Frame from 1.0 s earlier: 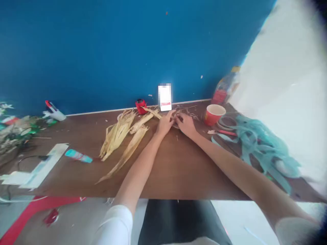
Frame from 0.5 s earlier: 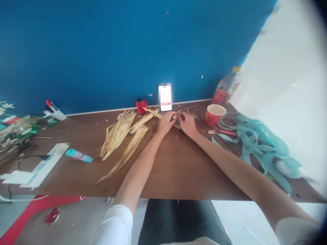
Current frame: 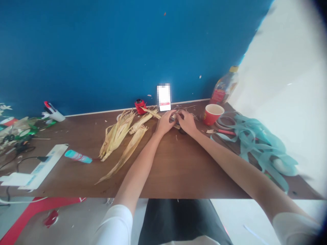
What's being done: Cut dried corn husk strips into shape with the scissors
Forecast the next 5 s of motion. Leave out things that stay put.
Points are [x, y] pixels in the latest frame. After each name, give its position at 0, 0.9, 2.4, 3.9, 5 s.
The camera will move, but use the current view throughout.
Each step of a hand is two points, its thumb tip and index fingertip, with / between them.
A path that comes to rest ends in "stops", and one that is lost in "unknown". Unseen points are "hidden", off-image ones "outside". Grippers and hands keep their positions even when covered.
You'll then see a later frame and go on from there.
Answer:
black-handled scissors: [179, 128] [179, 128] [179, 128] [179, 124] [187, 117]
long dried corn husk strip: [154, 114] [155, 114] [171, 91] [157, 95] [159, 93]
small cut corn husk piece: [175, 115] [204, 130] hidden hidden [207, 131]
left hand: [175, 120]/[177, 111] [168, 122]/[175, 119] [174, 115]/[170, 113] [170, 115]/[167, 109] [170, 117]/[166, 107]
right hand: [177, 115]/[175, 115] [199, 127]/[199, 125] [173, 120]/[173, 121] [184, 131]/[182, 123] [187, 119]/[184, 114]

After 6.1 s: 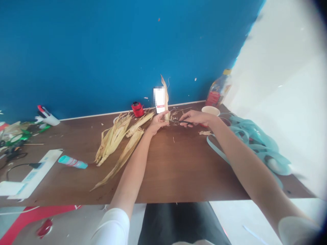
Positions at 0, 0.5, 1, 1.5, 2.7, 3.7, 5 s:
black-handled scissors: [180, 122] [178, 122] [187, 123] [182, 120] [183, 115] [169, 121] [167, 122]
long dried corn husk strip: [166, 97] [166, 96] [159, 95] [154, 95] [162, 96] [146, 106] [146, 108]
left hand: [169, 124]/[169, 111] [170, 124]/[169, 111] [169, 121]/[165, 108] [169, 121]/[163, 109] [165, 115]/[165, 113] [162, 114]/[155, 113] [161, 114]/[154, 110]
right hand: [180, 125]/[179, 125] [180, 125]/[178, 124] [184, 127]/[181, 124] [184, 125]/[182, 123] [182, 119]/[181, 114] [167, 125]/[167, 123] [168, 126]/[167, 127]

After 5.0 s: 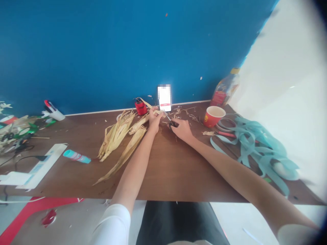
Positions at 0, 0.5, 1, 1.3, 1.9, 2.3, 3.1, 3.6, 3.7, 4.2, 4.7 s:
black-handled scissors: [171, 121] [170, 123] [172, 119] [172, 120] [174, 121] [175, 121] [181, 120] stops
long dried corn husk strip: [150, 106] [149, 104] [150, 102] [151, 106] [164, 88] [156, 90] [183, 94] [190, 100] [191, 100] [192, 101] [186, 95]
left hand: [164, 113]/[158, 108] [163, 113]/[158, 107] [165, 112]/[156, 105] [164, 111]/[150, 107] [165, 111]/[166, 110] [166, 112]/[164, 111] [165, 111]/[165, 114] stops
right hand: [171, 125]/[170, 126] [170, 127]/[169, 125] [171, 124]/[170, 123] [171, 124]/[171, 122] [172, 123]/[173, 123] [172, 123]/[174, 123] [177, 124]/[178, 124] stops

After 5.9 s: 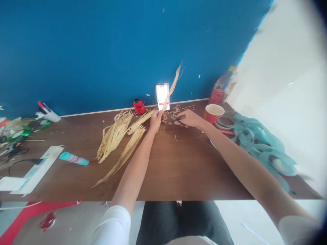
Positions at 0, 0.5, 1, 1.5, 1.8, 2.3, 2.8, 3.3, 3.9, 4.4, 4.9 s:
black-handled scissors: [177, 120] [175, 119] [171, 120] stops
long dried corn husk strip: [173, 87] [165, 85] [156, 85] [149, 91] [150, 89] [149, 88] [152, 85] [148, 93] [144, 97] [147, 93] [147, 94]
right hand: [174, 124]/[174, 121] [172, 124]/[172, 121] [170, 124]/[169, 124] stops

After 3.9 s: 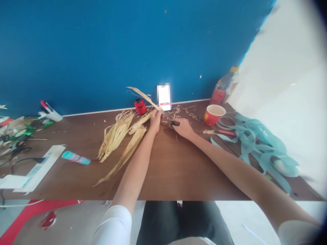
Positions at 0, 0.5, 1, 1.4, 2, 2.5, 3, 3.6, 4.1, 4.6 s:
long dried corn husk strip: [146, 97] [148, 93] [149, 94] [149, 94] [149, 96] [150, 95] [149, 96] [150, 103] stops
left hand: [162, 110]/[162, 112] [160, 112]/[161, 113] [162, 112]/[162, 114] [163, 111]/[164, 113] [166, 111]/[166, 113] [166, 113]/[165, 114] [165, 113]/[166, 113] [163, 110]/[165, 113] [154, 109]/[156, 111] [165, 111]/[162, 109]

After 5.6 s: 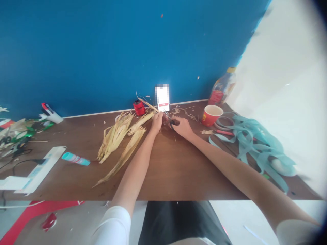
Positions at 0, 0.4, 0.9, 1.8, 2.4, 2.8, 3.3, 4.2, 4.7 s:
black-handled scissors: [171, 120] [171, 120] [177, 115] [177, 116] [178, 116] [177, 117] [172, 119] stops
small cut corn husk piece: [163, 115] [163, 115] [170, 116] [172, 119] [172, 118] [167, 115] [162, 112] stops
left hand: [163, 112]/[165, 116] [163, 111]/[163, 118] [170, 117]/[171, 123] [173, 121]/[171, 128] [172, 122]/[175, 123] [170, 115]/[171, 118] [165, 112]/[165, 113] stops
right hand: [170, 125]/[169, 122] [172, 124]/[170, 121] [174, 120]/[175, 112] [173, 120]/[175, 113] [175, 120]/[176, 113] [175, 120]/[174, 114] [173, 124]/[169, 119] stops

